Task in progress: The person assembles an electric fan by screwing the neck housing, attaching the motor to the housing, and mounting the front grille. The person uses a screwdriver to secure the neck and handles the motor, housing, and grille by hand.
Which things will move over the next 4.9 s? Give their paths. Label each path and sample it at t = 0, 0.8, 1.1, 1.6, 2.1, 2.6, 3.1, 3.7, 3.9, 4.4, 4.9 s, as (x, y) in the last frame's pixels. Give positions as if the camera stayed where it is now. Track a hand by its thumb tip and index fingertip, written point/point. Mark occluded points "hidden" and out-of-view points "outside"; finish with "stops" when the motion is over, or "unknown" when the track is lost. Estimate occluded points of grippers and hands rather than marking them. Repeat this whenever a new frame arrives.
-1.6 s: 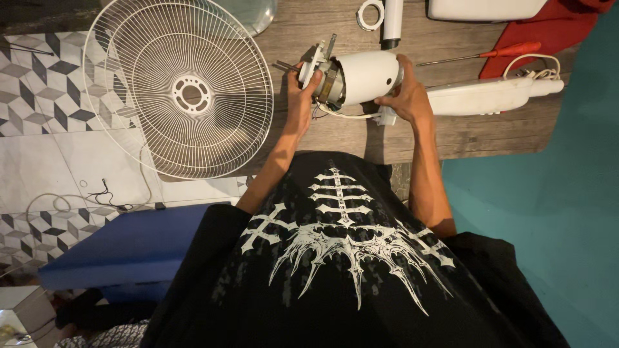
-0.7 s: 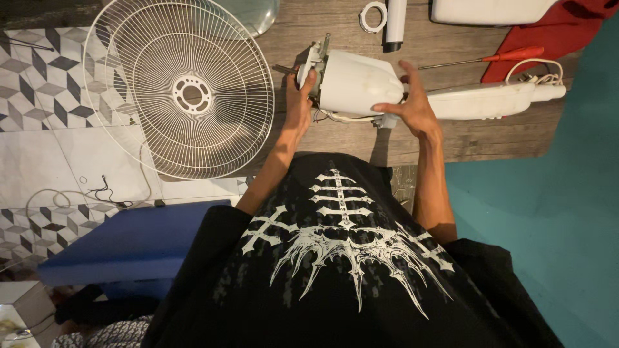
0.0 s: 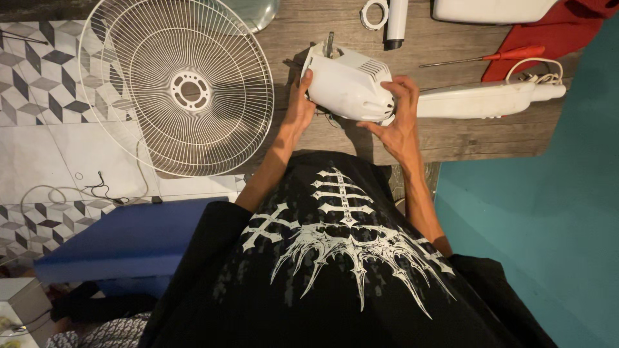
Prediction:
fan motor with white front plate: (313, 64) (315, 65) (312, 66) (318, 62) (320, 60) (324, 55) (342, 66) (338, 56) (330, 51) stops
white plastic motor housing: (350, 89) (345, 90) (349, 88) (347, 87) (351, 83) (363, 74) (393, 80) (417, 74) (412, 74) (429, 73) (429, 73)
left hand: (308, 73)/(315, 61) (303, 67)/(324, 63) (299, 65)/(322, 60) (305, 57)/(327, 59) (309, 56)/(329, 60) (318, 52)/(320, 57) (342, 71)/(337, 71) (323, 64)/(317, 67) (318, 59)/(309, 52) (323, 58)/(303, 40) (321, 58)/(305, 43)
right hand: (355, 126)/(384, 85) (351, 130)/(387, 91) (359, 128)/(398, 87) (357, 123)/(398, 85) (353, 109)/(398, 62) (372, 79)/(402, 47) (405, 90)/(429, 63) (427, 86)/(445, 75) (428, 83)/(452, 67) (361, 107)/(359, 105) (331, 113)/(342, 104)

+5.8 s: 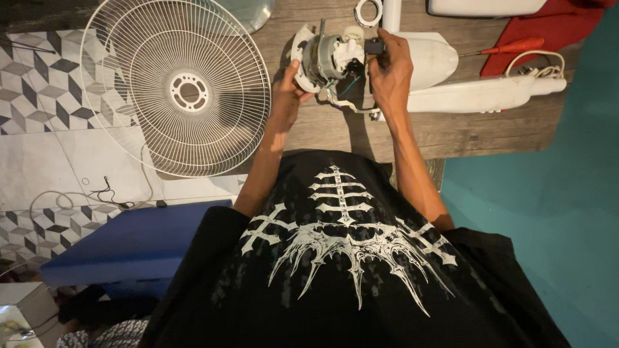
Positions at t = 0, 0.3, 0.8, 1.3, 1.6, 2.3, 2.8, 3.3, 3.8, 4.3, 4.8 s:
fan motor with white front plate: (327, 58) (329, 62) (340, 78) (342, 82) (338, 84) (333, 84) (327, 76) (324, 69) (324, 55) (329, 57) (338, 56)
white plastic motor housing: (422, 59) (422, 59) (422, 59) (422, 59) (422, 59) (422, 59) (412, 58) (423, 32) (385, 49) (384, 53) (397, 53)
left hand: (294, 63)/(307, 63) (297, 68)/(310, 67) (310, 75)/(322, 74) (310, 80)/(325, 77) (307, 76)/(328, 73) (303, 73)/(325, 72) (297, 73)/(321, 71) (295, 76)/(315, 68) (304, 67)/(326, 58) (318, 69)/(327, 57) (324, 63)/(312, 55)
right hand: (375, 56)/(380, 31) (372, 46)/(379, 25) (368, 59)/(357, 40) (366, 67)/(349, 52) (352, 60)/(350, 52) (418, 54)/(459, 21) (412, 54)/(457, 45) (419, 69)/(484, 43) (382, 70)/(451, 40) (390, 61)/(437, 36) (415, 56)/(442, 41)

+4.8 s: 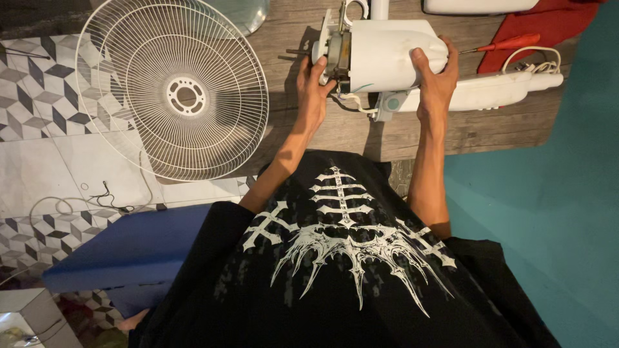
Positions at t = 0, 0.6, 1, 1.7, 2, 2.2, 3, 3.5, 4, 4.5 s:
fan motor with white front plate: (336, 54) (339, 56) (337, 58) (338, 54) (340, 53) (340, 54) (329, 59) (327, 63) (328, 59) (332, 62)
white plastic motor housing: (395, 55) (414, 65) (403, 58) (391, 60) (387, 61) (386, 62) (370, 70) (368, 70) (378, 63) (398, 58)
left hand: (322, 62)/(310, 54) (314, 63)/(306, 55) (320, 69)/(318, 51) (338, 69)/(328, 49) (342, 64)/(330, 48) (342, 64)/(331, 49) (340, 64)/(320, 62) (332, 64)/(327, 66) (314, 62)/(299, 60) (307, 66)/(311, 59)
right hand: (414, 54)/(440, 38) (427, 71)/(462, 34) (415, 78)/(446, 42) (413, 61)/(431, 49) (413, 59)/(423, 55) (413, 59)/(419, 58) (398, 52)/(401, 60) (392, 53)/(397, 54) (403, 51)/(407, 49) (424, 51)/(432, 40)

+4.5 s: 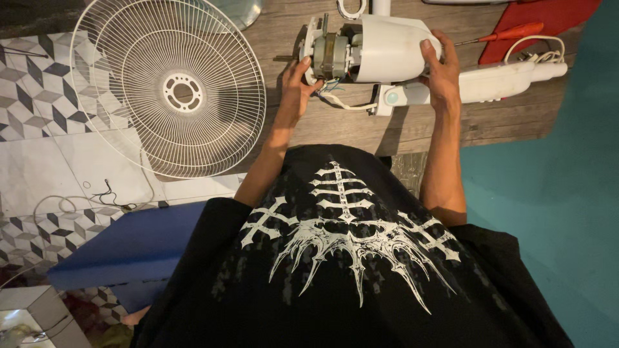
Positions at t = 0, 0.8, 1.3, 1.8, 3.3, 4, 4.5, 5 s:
fan motor with white front plate: (331, 55) (326, 52) (326, 52) (329, 52) (314, 60) (315, 57) stops
white plastic motor housing: (397, 48) (411, 36) (406, 34) (385, 43) (356, 55) (353, 54) (358, 55) (361, 55)
left hand: (304, 60)/(310, 53) (299, 61)/(293, 57) (296, 59)/(309, 51) (310, 60)/(315, 54) (320, 70)/(307, 52) (336, 95)/(298, 48) (329, 92)/(306, 50) (324, 80)/(304, 49)
right hand: (425, 42)/(433, 30) (441, 36)/(457, 31) (439, 27)/(449, 23) (416, 35)/(432, 23) (383, 47)/(394, 39) (354, 93)/(383, 26) (369, 67)/(386, 42) (376, 68)/(391, 45)

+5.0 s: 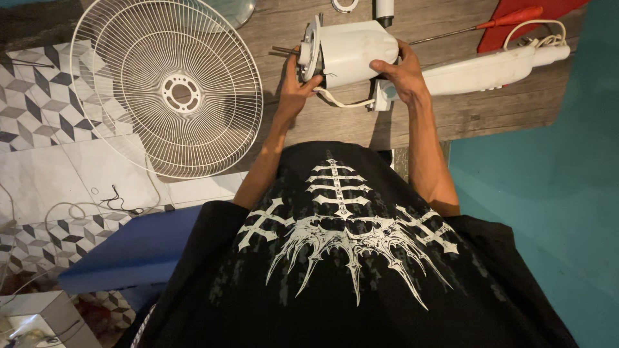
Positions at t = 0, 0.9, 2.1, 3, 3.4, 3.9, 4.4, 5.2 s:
fan motor with white front plate: (312, 52) (328, 57) (327, 59) (327, 57) (329, 54) stops
white plastic motor housing: (357, 52) (434, 46) (413, 53) (407, 49) (406, 54) (405, 61) (409, 66) (391, 77)
left hand: (320, 79)/(299, 49) (315, 72)/(294, 52) (316, 81)/(296, 56) (330, 104)/(338, 101) (338, 92)/(344, 87) (345, 81)/(349, 75) (353, 65)/(353, 59) (346, 71)/(331, 33)
right hand: (372, 64)/(387, 41) (458, 62)/(435, 48) (450, 64)/(424, 48) (454, 71)/(442, 58) (454, 66)/(453, 53) (447, 65)/(456, 53) (452, 71)/(457, 59) (428, 69)/(434, 63)

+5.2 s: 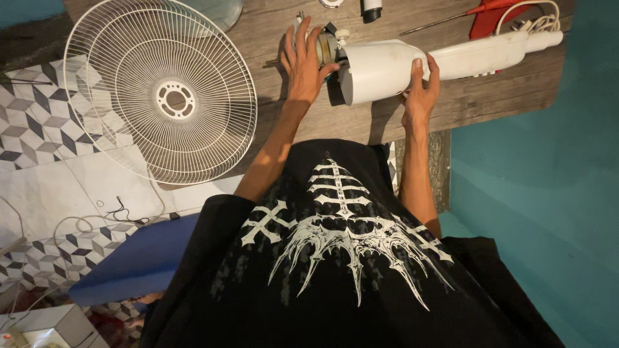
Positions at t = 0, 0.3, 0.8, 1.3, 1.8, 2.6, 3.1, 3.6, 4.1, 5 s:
fan motor with white front plate: (322, 48) (321, 52) (322, 60) (323, 58) (317, 57) (313, 55) (314, 67) (323, 71) (316, 74) (310, 70)
white plastic motor housing: (383, 72) (383, 72) (385, 71) (385, 73) (394, 70) (374, 65) (378, 59) (378, 62) (370, 67) (363, 65)
long white fan neck with power cord: (470, 59) (470, 59) (470, 59) (471, 56) (471, 52) (466, 53) (463, 54) (455, 50) stops
left hand: (338, 68)/(320, 31) (325, 52)/(290, 24) (321, 50)/(303, 63) (317, 61)/(293, 49) (302, 61)/(293, 42) (294, 64)/(285, 33) (300, 74)/(282, 41) (314, 78)/(291, 43) (318, 77)/(297, 56) (315, 88)/(308, 43)
right hand: (419, 62)/(425, 55) (418, 62)/(425, 55) (420, 62)/(427, 52) (420, 62)/(429, 51) (438, 64)/(440, 56) (420, 65)/(401, 60) (418, 66)/(409, 49) (413, 67)/(421, 50) (406, 73)/(418, 52) (377, 80)/(402, 45)

